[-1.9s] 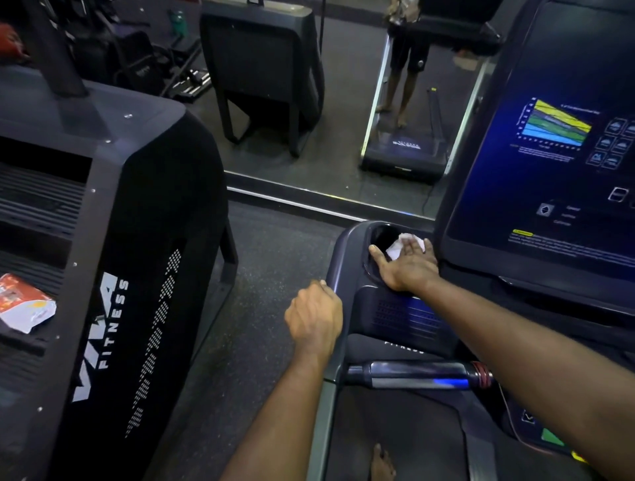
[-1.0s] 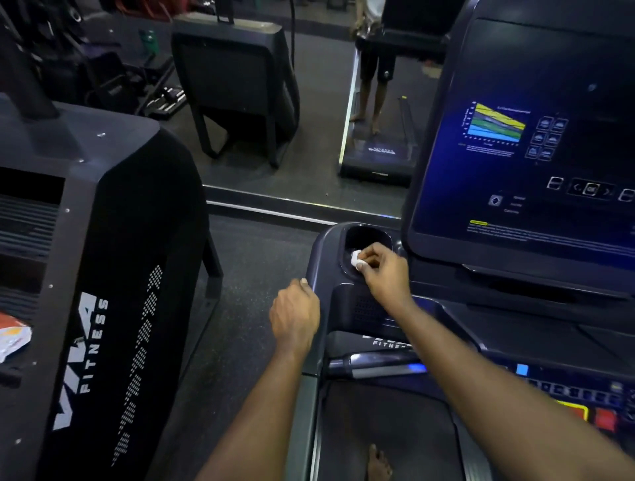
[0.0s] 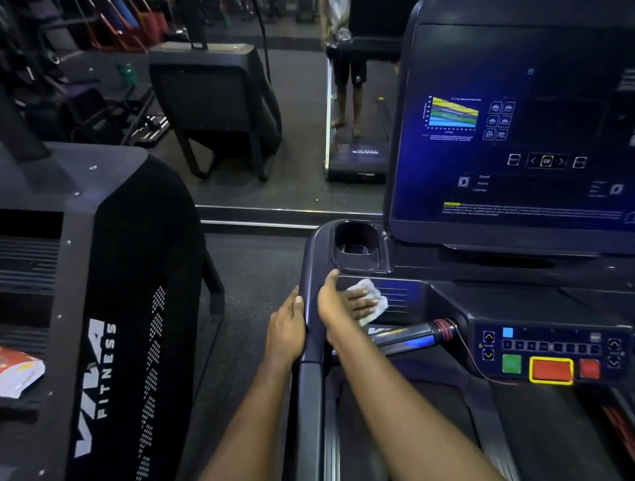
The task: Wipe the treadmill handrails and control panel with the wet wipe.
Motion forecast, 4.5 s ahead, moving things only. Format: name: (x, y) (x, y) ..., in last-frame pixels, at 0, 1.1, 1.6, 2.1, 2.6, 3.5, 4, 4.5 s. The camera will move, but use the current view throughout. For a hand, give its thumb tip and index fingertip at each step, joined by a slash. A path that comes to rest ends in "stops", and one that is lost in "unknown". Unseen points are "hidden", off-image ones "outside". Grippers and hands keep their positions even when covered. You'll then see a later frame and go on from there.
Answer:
white wet wipe: (370, 300) (331, 293) (330, 345) (361, 336) (371, 339) (414, 339) (413, 350) (411, 362)
left hand: (297, 297)/(296, 287) (296, 296)/(297, 286) (296, 296)/(297, 286) (296, 298)/(299, 300) (312, 316)/(299, 295) (311, 350)/(294, 326) stops
right hand: (336, 267)/(365, 291) (322, 297)/(326, 313) (343, 382)/(332, 353) (351, 373)/(360, 331) (360, 364)/(371, 330) (396, 367)/(415, 329) unknown

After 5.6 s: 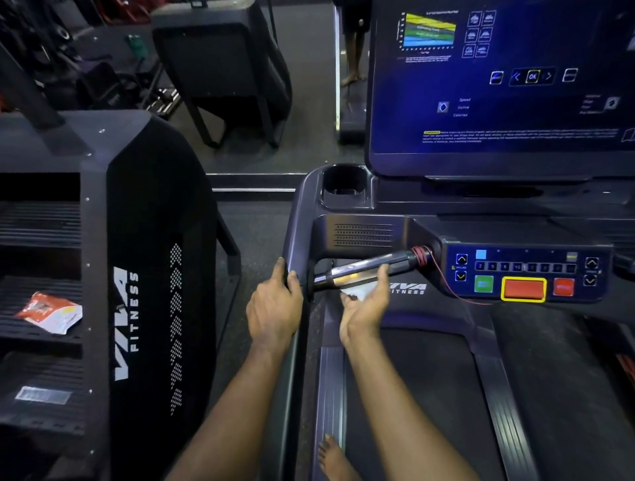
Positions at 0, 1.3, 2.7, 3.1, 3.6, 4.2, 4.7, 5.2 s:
white wet wipe: (359, 291) (414, 231) (426, 215) (421, 219) (424, 226) (434, 217) (470, 219) (470, 217)
left hand: (291, 271)/(280, 254) (361, 257)/(358, 265) (393, 236)/(385, 253) (390, 240)/(375, 259) (386, 241)/(375, 259) (387, 241)/(377, 260) (418, 239)/(422, 220) (419, 238)/(425, 219)
right hand: (377, 267)/(367, 258) (417, 248)/(413, 251) (416, 224)/(424, 211) (410, 229)/(420, 211) (412, 240)/(420, 217) (417, 220)/(434, 215) (461, 219)/(463, 225) (455, 212)/(464, 228)

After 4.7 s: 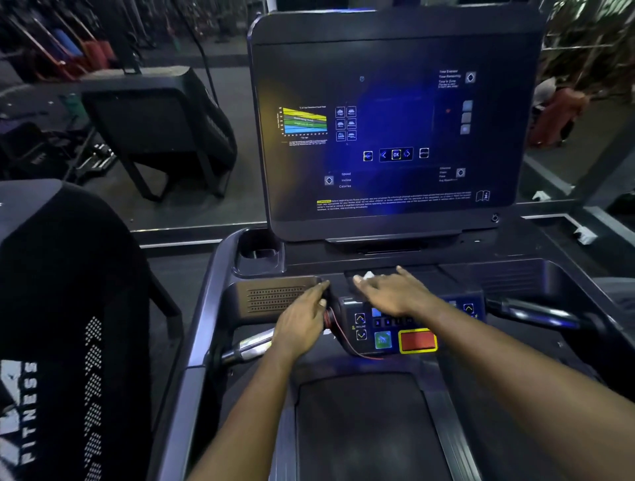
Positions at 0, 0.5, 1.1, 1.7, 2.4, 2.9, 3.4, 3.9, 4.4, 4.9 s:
white wet wipe: (368, 276) (367, 275) (373, 272) (357, 288) (407, 283) (370, 277) (372, 278) (447, 266) (456, 265) (460, 274)
left hand: (321, 301)/(326, 281) (322, 300)/(328, 279) (322, 300)/(327, 279) (324, 300)/(328, 278) (339, 287)/(338, 279) (337, 288)/(338, 279) (337, 289)/(337, 281) (350, 286)/(357, 286) stops
right hand: (356, 279)/(366, 280) (349, 273)/(367, 283) (352, 265)/(367, 279) (337, 298)/(356, 284) (392, 289)/(413, 283) (362, 277)/(370, 282) (356, 280)/(370, 284) (426, 269)/(445, 263) (429, 267)/(464, 264) (428, 281)/(464, 273)

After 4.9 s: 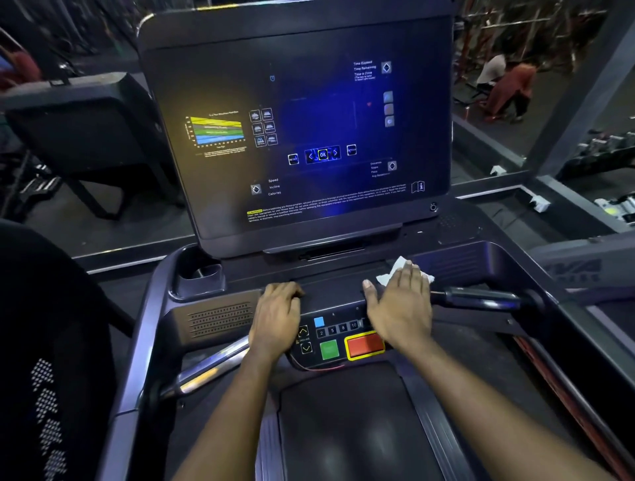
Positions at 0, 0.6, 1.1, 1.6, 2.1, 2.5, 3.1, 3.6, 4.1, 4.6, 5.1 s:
white wet wipe: (401, 271) (419, 299) (397, 309) (388, 299) (413, 300) (396, 303) (406, 307) (338, 316) (367, 311) (301, 339) (304, 333)
left hand: (293, 298)/(302, 297) (290, 296)/(303, 294) (288, 294)/(303, 294) (283, 297)/(299, 294) (283, 299)/(300, 295) (282, 299)/(299, 295) (283, 298)/(299, 295) (282, 299)/(299, 294) stops
right hand: (370, 282)/(406, 268) (388, 308)/(424, 296) (364, 319)/(400, 305) (349, 306)/(393, 297) (371, 306)/(416, 298) (348, 296)/(398, 298) (359, 302)/(411, 301) (297, 343)/(340, 313) (323, 318)/(372, 309) (269, 371)/(299, 331) (270, 359)/(304, 326)

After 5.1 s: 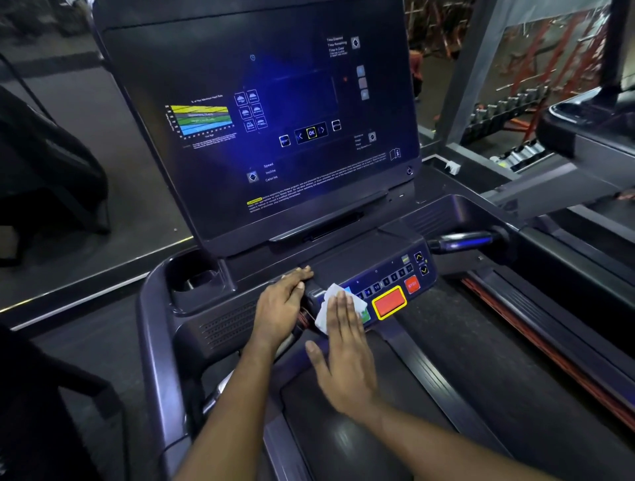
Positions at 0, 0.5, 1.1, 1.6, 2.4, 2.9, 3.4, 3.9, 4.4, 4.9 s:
white wet wipe: (337, 305) (351, 316) (379, 289) (393, 286) (422, 275) (424, 251) (410, 233) (442, 277) (411, 301) (421, 300)
left hand: (298, 285)/(311, 272) (299, 285)/(310, 272) (299, 285)/(311, 273) (300, 284)/(311, 272) (305, 284)/(310, 273) (306, 284)/(311, 273) (308, 274)/(309, 276) (307, 277)/(310, 274) (308, 275)/(307, 270) (320, 316)/(302, 276)
right hand: (311, 339)/(335, 299) (321, 346)/(351, 310) (342, 294)/(382, 284) (360, 295)/(397, 286) (386, 282)/(424, 273) (390, 258)/(426, 248) (405, 231)/(413, 228) (428, 269)/(431, 279) (426, 271)/(399, 273) (447, 281)/(414, 269)

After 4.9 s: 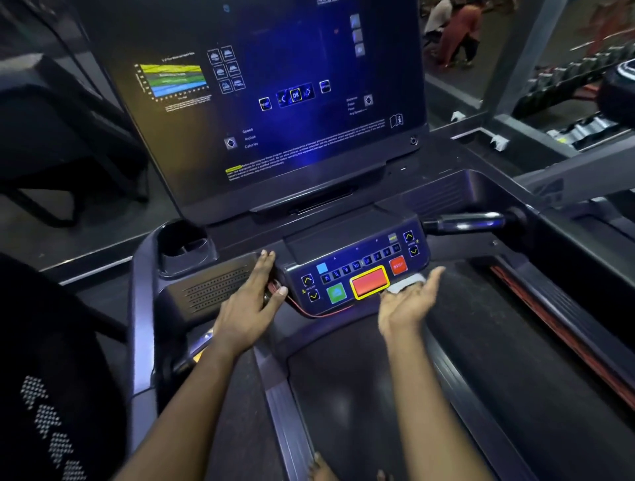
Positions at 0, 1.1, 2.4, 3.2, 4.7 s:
white wet wipe: (406, 284) (333, 321) (295, 304) (286, 309) (262, 249)
left hand: (286, 290)/(274, 248) (287, 298)/(274, 249) (314, 326)/(292, 304) (304, 314)/(297, 304) (238, 257)/(259, 244)
right hand: (434, 265)/(404, 249) (364, 297)/(339, 279) (325, 260)/(327, 245) (325, 259)/(329, 247) (289, 243)/(274, 222)

